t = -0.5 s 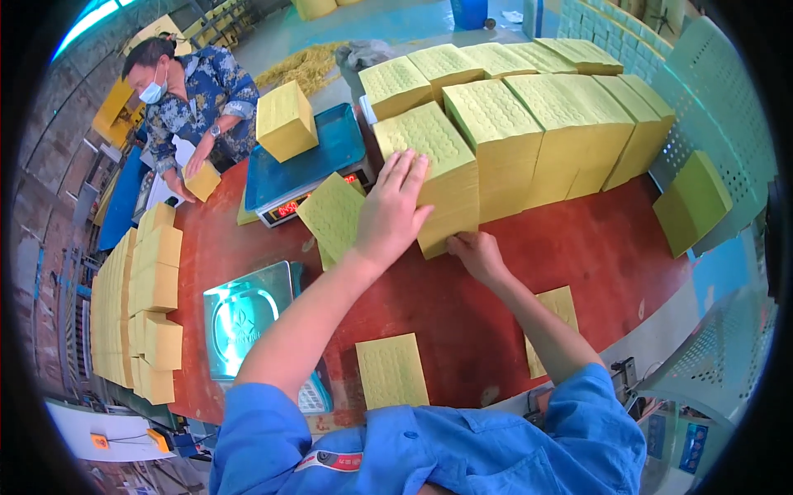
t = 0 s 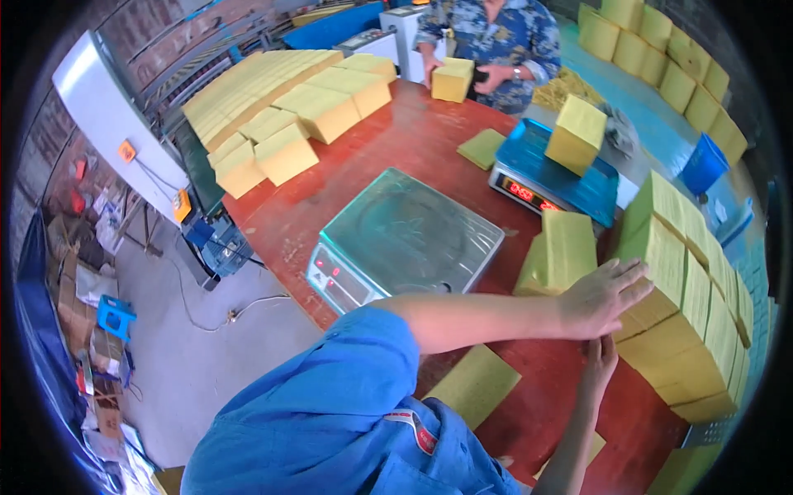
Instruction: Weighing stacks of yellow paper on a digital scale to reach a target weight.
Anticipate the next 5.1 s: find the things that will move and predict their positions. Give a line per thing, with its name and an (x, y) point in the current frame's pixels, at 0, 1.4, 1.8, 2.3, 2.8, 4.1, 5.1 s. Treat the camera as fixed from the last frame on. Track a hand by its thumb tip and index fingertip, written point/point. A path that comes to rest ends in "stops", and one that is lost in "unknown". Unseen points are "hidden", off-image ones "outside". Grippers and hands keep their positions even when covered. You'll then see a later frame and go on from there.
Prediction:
tall yellow paper stack: (647, 278) (611, 279) stops
yellow paper stack: (322, 113) (322, 113) (285, 142) (282, 210) (261, 249) (385, 215) (403, 208)
yellow paper stack: (361, 90) (361, 90) (361, 90) (361, 90) (361, 90) (361, 90) (339, 120)
left hand: (617, 325)/(646, 284) (247, 179)/(241, 157) (289, 146)/(287, 132) (271, 228)/(282, 198) (256, 283)/(259, 243) (367, 230)/(375, 205) (323, 115)/(315, 105)
right hand: (596, 334)/(590, 332) (305, 154)/(324, 156) (332, 139)/(338, 146) (306, 237)/(315, 233) (274, 309)/(279, 297) (394, 165)/(399, 151) (334, 101)/(338, 93)

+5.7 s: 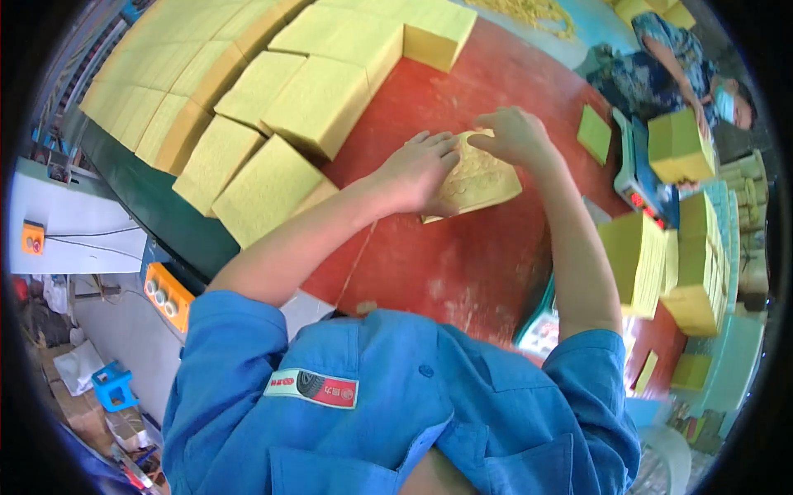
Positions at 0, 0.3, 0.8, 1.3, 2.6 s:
yellow paper stack: (471, 177) (459, 284) (415, 320) (425, 335) (659, 244)
left hand: (449, 206)/(455, 152) (421, 310)/(451, 267) (379, 344)/(382, 313) (389, 355)/(405, 324) (671, 236)/(643, 216)
right hand: (480, 138)/(477, 124) (468, 259)/(460, 243) (444, 332)/(450, 305) (490, 356)/(480, 326) (666, 269)/(656, 251)

